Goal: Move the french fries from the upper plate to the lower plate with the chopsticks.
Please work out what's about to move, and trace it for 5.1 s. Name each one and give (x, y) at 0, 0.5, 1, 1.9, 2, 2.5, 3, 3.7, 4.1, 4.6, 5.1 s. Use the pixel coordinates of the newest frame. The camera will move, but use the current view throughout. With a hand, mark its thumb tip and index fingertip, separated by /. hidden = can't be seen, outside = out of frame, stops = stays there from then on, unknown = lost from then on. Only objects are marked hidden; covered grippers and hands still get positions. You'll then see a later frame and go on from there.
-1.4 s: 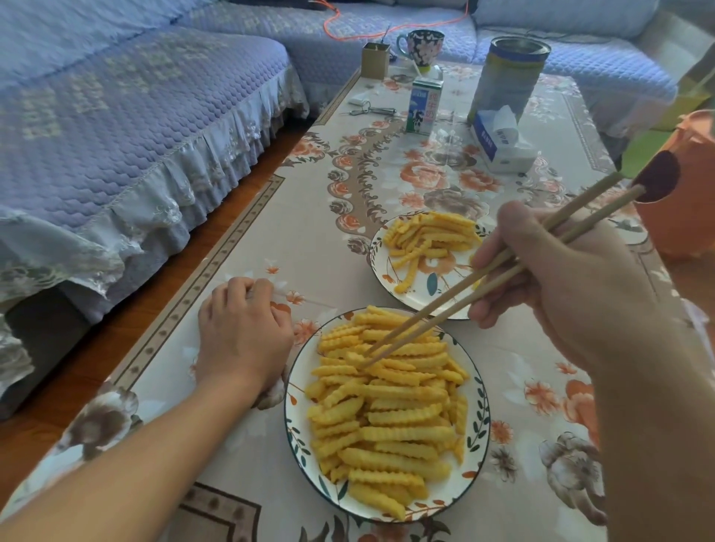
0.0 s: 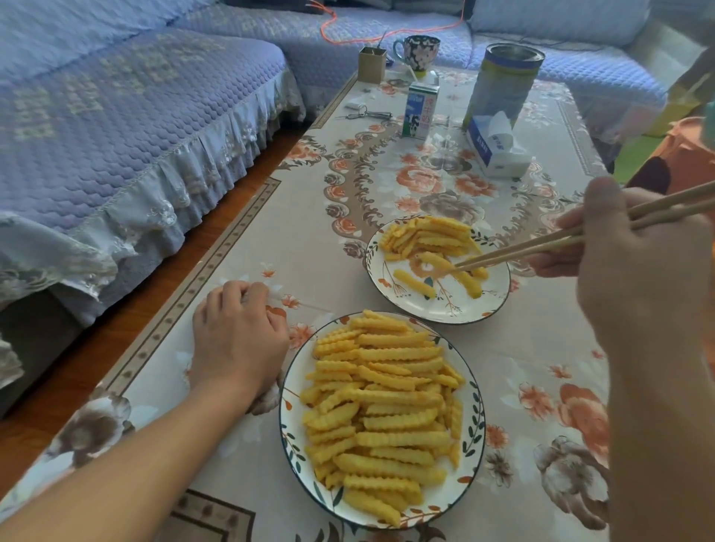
pair of wooden chopsticks: (587, 232) (533, 271) (519, 253) (711, 511) (696, 530) (664, 350) (572, 265) outside (571, 267) (545, 261) (385, 434)
long crinkle-cut fry: (445, 267) (411, 365) stops
crinkle-cut fry: (414, 284) (414, 284) (420, 289) (457, 423) (458, 429) (454, 410) (454, 410) (454, 410) (454, 410) (454, 410) hidden
crinkle-cut fry: hidden hidden hidden hidden hidden (475, 272) (475, 272) (475, 272) (475, 272) (470, 273) (307, 393)
left hand: (264, 317)/(260, 303) (265, 315)/(262, 301) (264, 317)/(261, 302) (264, 318)/(256, 302) (262, 317)/(254, 303) (257, 360)/(263, 328) (251, 384)/(256, 345) (268, 373)/(272, 332) (269, 366)/(269, 343) (288, 375)/(318, 385) (256, 360)/(285, 363)
right hand: (608, 170)/(569, 216) (519, 212)/(506, 263) (516, 211)/(496, 245) outside/(694, 490) outside/(670, 501) outside/(656, 326) (600, 220)/(557, 261) outside (605, 217)/(570, 252) (572, 211)/(539, 246) (427, 371)/(381, 411)

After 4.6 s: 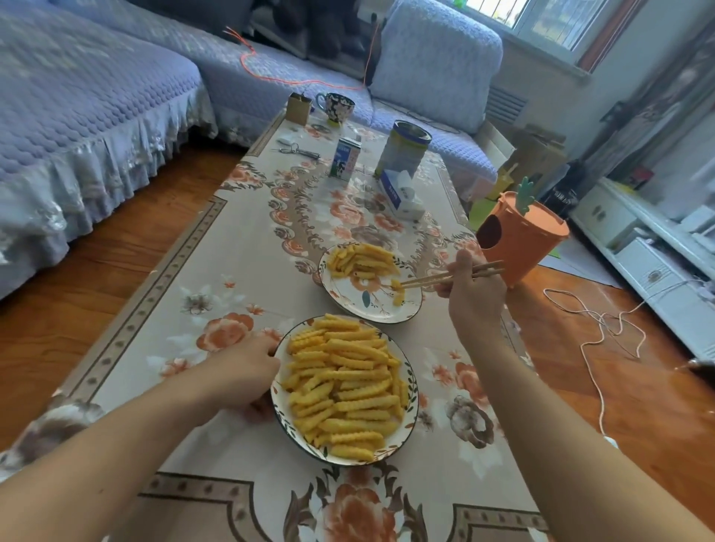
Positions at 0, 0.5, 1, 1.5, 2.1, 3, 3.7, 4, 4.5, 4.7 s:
pair of wooden chopsticks: (451, 276) (387, 373) (449, 284) (454, 279) (468, 371) (447, 299) (463, 319) (414, 270) (425, 274) (384, 293)
crinkle-cut fry: (397, 287) (286, 380) (280, 394) stops
short crinkle-cut fry: hidden (386, 290) (386, 290) (386, 292) (313, 367) hidden hidden hidden hidden hidden
short crinkle-cut fry: (399, 300) (399, 300) (399, 300) (399, 300) (399, 300) (375, 299) (288, 383) stops
crinkle-cut fry: hidden hidden hidden hidden hidden hidden (346, 282) (359, 277) (360, 292) (299, 330)
left hand: (272, 366)/(296, 373) (240, 356)/(264, 358) (273, 383)/(285, 394) (276, 388)/(286, 389) (279, 382)/(288, 388) (267, 368)/(280, 379) stops
right hand: (465, 247)/(448, 267) (415, 329)/(380, 363) (468, 256)/(451, 273) (476, 248)/(456, 269) (491, 330)/(461, 354) (466, 262)/(440, 288) (477, 280)/(448, 302) (430, 244)/(413, 259) (442, 240)/(416, 267) (410, 248)/(381, 283)

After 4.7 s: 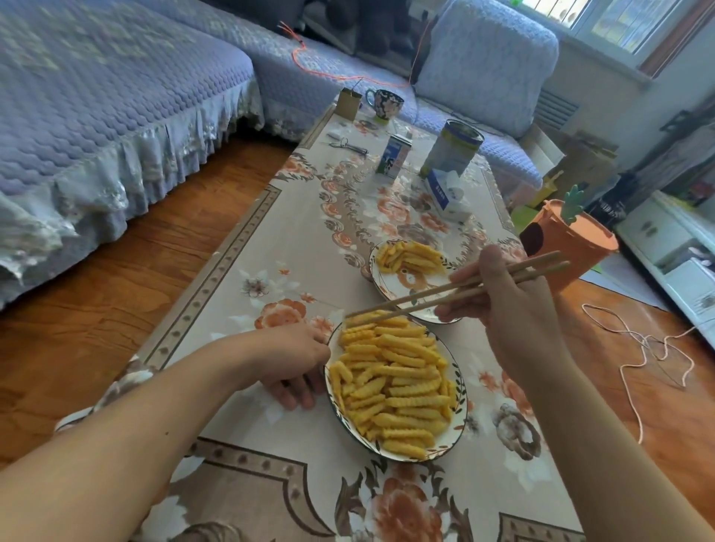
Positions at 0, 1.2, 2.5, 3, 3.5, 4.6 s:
pair of wooden chopsticks: (456, 291) (479, 277) (521, 348) (473, 261) (513, 287) (490, 250)
crinkle-cut fry: (360, 321) (377, 320) hidden hidden hidden hidden
long crinkle-cut fry: hidden hidden hidden (420, 264) (422, 284) (409, 384)
left hand: (322, 356)/(332, 367) (300, 364)/(328, 375) (315, 361)/(335, 376) (327, 363)/(339, 373) (314, 360)/(336, 372) (333, 361)/(342, 374)
right hand: (490, 247)/(452, 280) (493, 244)/(471, 267) (548, 302)/(520, 331) (490, 233)/(470, 255) (545, 257)/(512, 280) (501, 229)/(487, 240)

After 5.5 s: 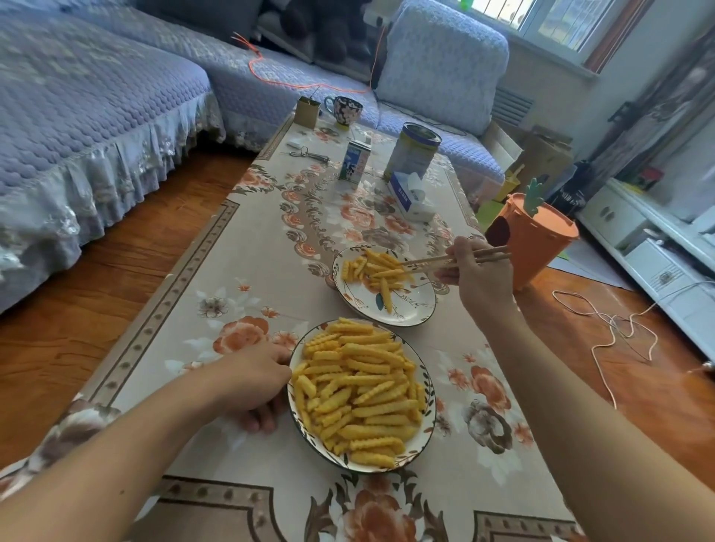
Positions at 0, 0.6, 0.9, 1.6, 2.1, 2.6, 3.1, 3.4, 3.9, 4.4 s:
pair of wooden chopsticks: (456, 260) (484, 276) (497, 343) (455, 280) (503, 342) (505, 348) (496, 334) (470, 273) (473, 276) (506, 303)
long crinkle-cut fry: (388, 274) (387, 289) (377, 382) (368, 377) (368, 377) (368, 380) (384, 382) stops
crinkle-cut fry: (385, 295) (385, 295) (385, 295) (390, 298) (385, 296) (385, 296) (385, 296) (385, 296) (386, 306) (386, 350)
right hand: (461, 237)/(447, 251) (505, 237)/(475, 267) (520, 295)/(487, 329) (462, 254)/(450, 271) (519, 285)/(493, 330) (518, 312)/(501, 335) (497, 295)/(484, 318) (487, 243)/(466, 264) (489, 240)/(468, 269) (527, 260)/(503, 289)

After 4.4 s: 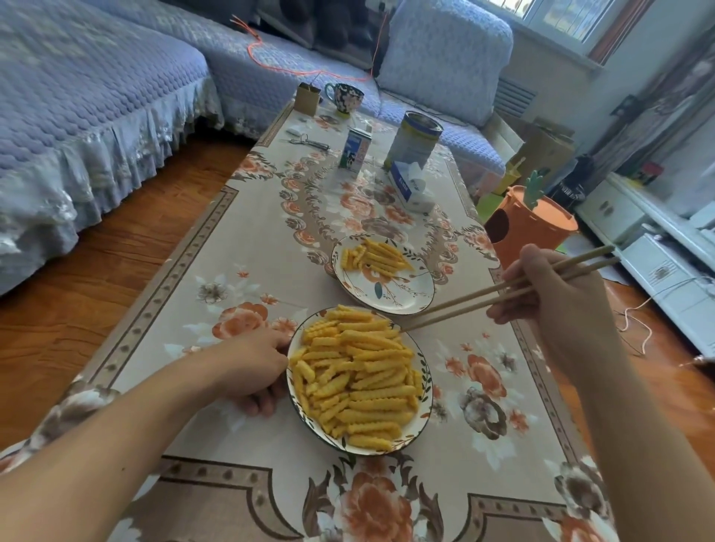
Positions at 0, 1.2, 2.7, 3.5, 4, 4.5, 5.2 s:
pair of wooden chopsticks: (505, 291) (436, 311) (430, 239) (426, 333) (430, 244) (424, 248) (428, 313)
pale crinkle-cut fry: hidden hidden (377, 246) (331, 391) stops
crinkle-cut fry: hidden hidden hidden hidden (357, 259) (369, 274) (331, 382)
right hand: (527, 248)/(502, 277) (448, 272)/(430, 300) (431, 215)/(415, 237) (406, 301)/(405, 329) (437, 215)/(423, 235) (431, 216)/(419, 237) (430, 267)/(418, 302)

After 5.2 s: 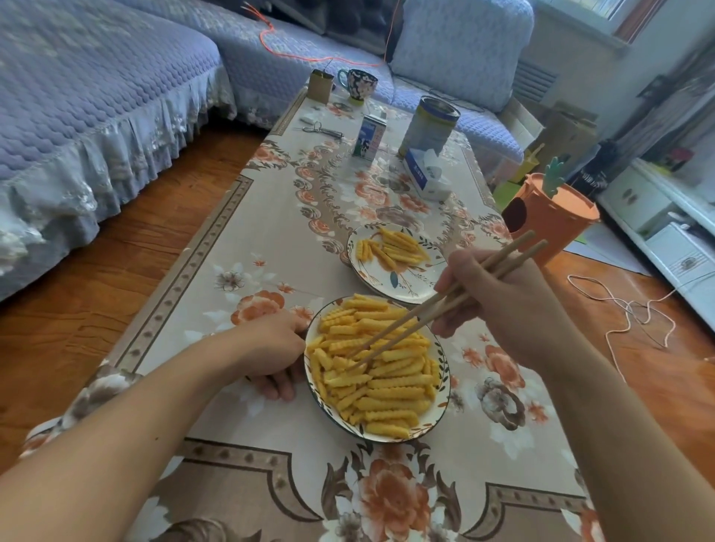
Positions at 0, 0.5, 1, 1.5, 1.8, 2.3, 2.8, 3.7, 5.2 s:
pair of wooden chopsticks: (449, 302) (456, 246) (465, 242) (463, 305) (477, 252) (420, 231) (478, 248) (481, 245) (440, 241)
crinkle-cut fry: (382, 256) (382, 256) (391, 261) (346, 358) (342, 362) stops
crinkle-cut fry: hidden hidden hidden hidden (367, 250) (365, 248) (397, 273) (349, 350) (349, 350)
right hand: (452, 254)/(438, 291) (463, 218)/(448, 238) (479, 211)/(458, 234) (473, 260)/(457, 290) (490, 217)/(469, 241) (430, 200)/(416, 224) (504, 212)/(478, 237) (495, 214)/(474, 235) (449, 208)/(433, 234)

